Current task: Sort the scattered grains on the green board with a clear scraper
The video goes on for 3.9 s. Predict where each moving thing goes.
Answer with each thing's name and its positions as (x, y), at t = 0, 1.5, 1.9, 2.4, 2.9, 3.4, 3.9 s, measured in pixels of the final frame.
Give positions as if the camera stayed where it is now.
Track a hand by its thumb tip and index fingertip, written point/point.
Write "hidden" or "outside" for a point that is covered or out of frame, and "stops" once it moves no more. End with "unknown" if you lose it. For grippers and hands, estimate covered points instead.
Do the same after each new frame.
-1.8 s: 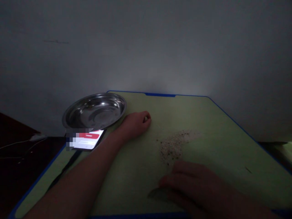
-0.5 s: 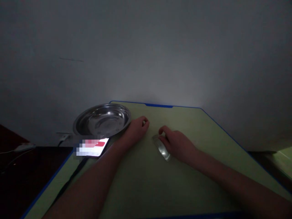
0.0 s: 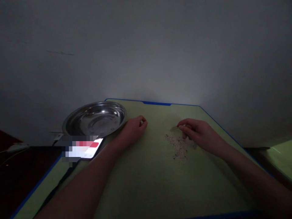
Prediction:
clear plastic scraper: (182, 136) (200, 153) (205, 162) (204, 168) (210, 175) (202, 195) (206, 160)
right hand: (180, 127)/(177, 130) (202, 150)/(198, 156) (206, 156)/(202, 162) (205, 161)/(201, 166) (212, 169)/(206, 173) (204, 184)/(197, 190) (209, 159)/(203, 163)

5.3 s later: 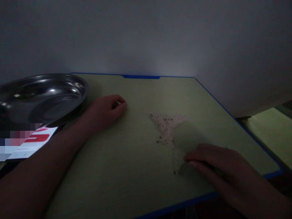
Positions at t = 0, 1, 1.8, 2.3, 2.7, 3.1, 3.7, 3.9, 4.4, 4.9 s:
clear plastic scraper: (188, 168) (187, 180) (169, 192) (166, 184) (177, 140) (167, 138) (156, 147) (164, 136) (155, 159) (154, 188)
right hand: (191, 162)/(184, 167) (192, 171)/(183, 173) (176, 181)/(166, 185) (172, 171)/(163, 174) (179, 134)/(174, 136) (168, 132)/(164, 135) (157, 136)/(156, 141) (163, 131)/(161, 135) (156, 152)/(155, 158) (166, 171)/(157, 184)

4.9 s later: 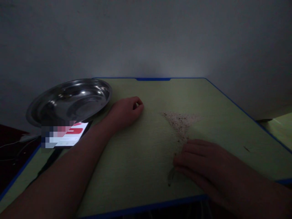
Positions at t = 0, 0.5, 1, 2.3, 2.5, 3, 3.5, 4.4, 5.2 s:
clear plastic scraper: (175, 176) (179, 194) (164, 181) (190, 155) (188, 164) (186, 164) (185, 162) (184, 182) (186, 143)
right hand: (186, 161)/(177, 173) (188, 175)/(179, 188) (172, 167)/(163, 178) (194, 149)/(186, 153) (195, 155)/(187, 161) (191, 153)/(183, 158) (189, 154)/(181, 159) (187, 171)/(180, 178) (188, 134)/(185, 137)

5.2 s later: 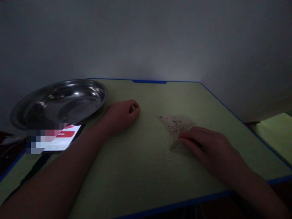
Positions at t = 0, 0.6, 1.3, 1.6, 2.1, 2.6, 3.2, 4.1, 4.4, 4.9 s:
clear plastic scraper: (181, 147) (180, 156) (175, 168) (171, 177) (180, 186) (189, 141) (190, 144) (188, 171) (186, 169) (184, 170)
right hand: (183, 137)/(180, 141) (182, 150)/(178, 156) (179, 157)/(173, 162) (173, 166)/(168, 171) (183, 171)/(177, 180) (191, 132)/(188, 137) (190, 138)/(187, 143) (191, 163)/(184, 167) (189, 161)/(184, 166) (186, 162)/(179, 167)

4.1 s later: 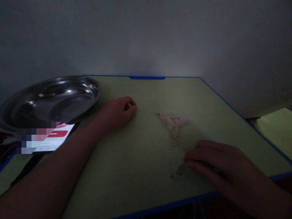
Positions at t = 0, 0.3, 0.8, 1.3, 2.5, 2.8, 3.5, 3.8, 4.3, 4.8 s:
clear plastic scraper: (185, 170) (184, 167) (181, 169) (176, 169) (170, 196) (188, 161) (180, 121) (171, 128) (172, 139) (172, 159)
pile of pale grains with dark specks: (174, 123) (174, 123) (174, 123) (174, 123) (174, 123) (174, 123) (168, 127) (165, 136) (164, 143) (164, 142)
right hand: (188, 162)/(182, 165) (186, 159)/(181, 165) (183, 161)/(177, 166) (182, 159)/(173, 163) (168, 181)/(164, 187) (191, 149)/(187, 155) (172, 110)/(173, 115) (166, 119)/(169, 125) (169, 133)/(173, 139) (172, 152)/(174, 158)

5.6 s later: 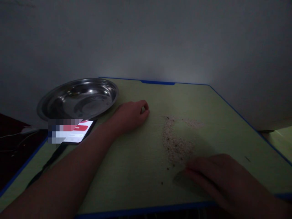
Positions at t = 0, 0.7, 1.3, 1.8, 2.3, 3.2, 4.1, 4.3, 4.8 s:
clear plastic scraper: (184, 178) (171, 184) (161, 193) (172, 190) (189, 159) (187, 180) (184, 163) (179, 161) (181, 184)
right hand: (192, 170)/(187, 175) (176, 177)/(178, 184) (157, 183)/(170, 186) (172, 185)/(184, 192) (192, 155)/(195, 159) (187, 170)/(193, 177) (185, 154)/(191, 163) (181, 154)/(188, 162) (185, 172)/(189, 180)

